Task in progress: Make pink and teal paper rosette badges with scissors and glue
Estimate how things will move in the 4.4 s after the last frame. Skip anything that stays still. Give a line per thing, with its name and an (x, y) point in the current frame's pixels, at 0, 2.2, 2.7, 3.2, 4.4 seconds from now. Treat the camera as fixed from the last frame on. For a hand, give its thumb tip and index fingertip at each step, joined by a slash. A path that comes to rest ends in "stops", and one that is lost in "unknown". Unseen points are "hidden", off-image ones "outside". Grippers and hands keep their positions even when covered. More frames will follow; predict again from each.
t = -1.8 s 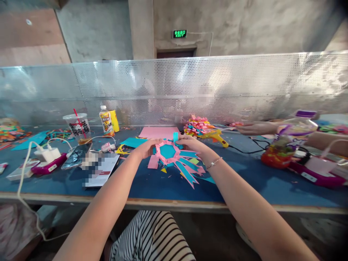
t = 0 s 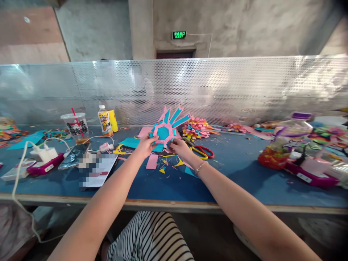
pink and teal paper rosette with ribbon tails: (164, 133) (155, 141) (162, 134) stops
right hand: (166, 144)/(168, 144) (167, 147)/(159, 141) (165, 142)/(165, 139) (167, 145)/(167, 141) (179, 132)/(175, 135)

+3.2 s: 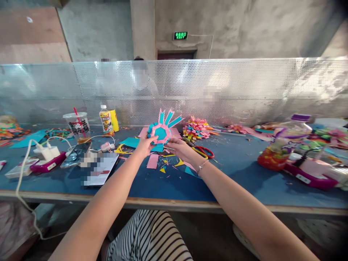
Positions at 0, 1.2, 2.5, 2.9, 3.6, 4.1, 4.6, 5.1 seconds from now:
pink and teal paper rosette with ribbon tails: (161, 133) (161, 134) (160, 140) stops
right hand: (168, 145)/(167, 141) (180, 132)/(176, 136) (185, 135)/(186, 136) (182, 137)/(185, 139) (187, 138)/(186, 140) (182, 139)/(183, 140) (186, 138)/(187, 141) (188, 142)/(186, 136)

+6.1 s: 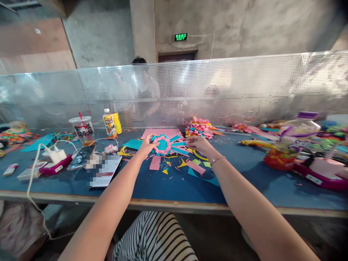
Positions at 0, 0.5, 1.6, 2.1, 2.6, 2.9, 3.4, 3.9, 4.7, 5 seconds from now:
pink and teal paper rosette with ribbon tails: (163, 145) (160, 142) (161, 142) (162, 142) (159, 138) (159, 138) (157, 134) (164, 136) (161, 136) (166, 138)
left hand: (159, 143)/(157, 136) (157, 141)/(153, 134) (158, 140)/(154, 133) (158, 141)/(154, 134) (155, 138)/(151, 132) (155, 138)/(151, 132) (154, 135)/(147, 131) (160, 137)/(154, 131) (157, 140)/(154, 132) (164, 143)/(163, 134)
right hand: (187, 144)/(187, 140) (184, 145)/(185, 141) (189, 139)/(193, 136) (192, 134)/(196, 133) (183, 147)/(182, 140) (181, 143)/(181, 142) (178, 143)/(179, 144) (166, 147)/(169, 148) (173, 141)/(175, 143) (171, 141)/(172, 143)

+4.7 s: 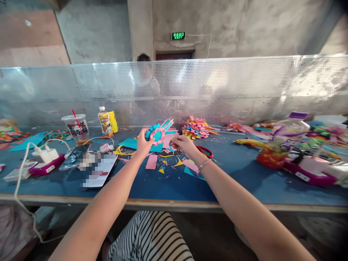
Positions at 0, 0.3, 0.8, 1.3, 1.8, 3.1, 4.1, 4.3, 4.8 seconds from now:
pink and teal paper rosette with ribbon tails: (158, 135) (163, 136) (163, 136) (161, 137) (165, 141) (158, 137) (159, 141) (159, 141) (158, 134)
left hand: (154, 139)/(151, 131) (160, 141)/(160, 133) (159, 140)/(159, 133) (157, 141)/(154, 132) (160, 143)/(159, 134) (154, 137)/(150, 131) (156, 141)/(151, 133) (156, 141)/(151, 134) (154, 135)/(148, 131)
right hand: (170, 140)/(171, 142) (167, 140)/(168, 142) (169, 139)/(170, 141) (184, 130)/(185, 133) (180, 133)/(182, 135) (185, 133)/(186, 137) (184, 139)/(185, 140) (186, 138)/(186, 140) (172, 142)/(173, 142)

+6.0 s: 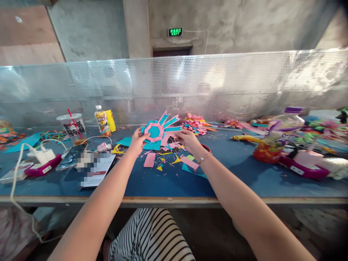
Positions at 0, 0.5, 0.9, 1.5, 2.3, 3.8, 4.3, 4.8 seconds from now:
pink and teal paper rosette with ribbon tails: (155, 131) (153, 132) (156, 133) (159, 136) (156, 137) (150, 149) stops
left hand: (151, 134)/(146, 128) (150, 134)/(144, 129) (152, 135)/(147, 129) (156, 137)/(153, 131) (152, 136)/(148, 130) (142, 138)/(144, 138) (141, 138)/(145, 135) outside/(251, 248)
right hand: (174, 132)/(177, 134) (181, 130)/(183, 132) (185, 127)/(186, 130) (175, 133)/(177, 133) (190, 126)/(192, 128) unknown

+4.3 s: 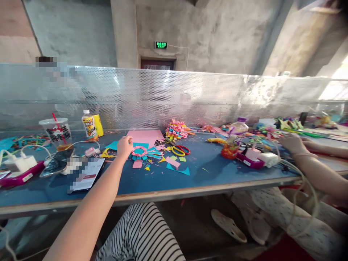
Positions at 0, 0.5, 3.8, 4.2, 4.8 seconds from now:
left hand: (131, 142)/(134, 138) (203, 230)/(209, 213) (142, 187)/(145, 185) (140, 147)/(135, 146) (143, 143)/(140, 135)

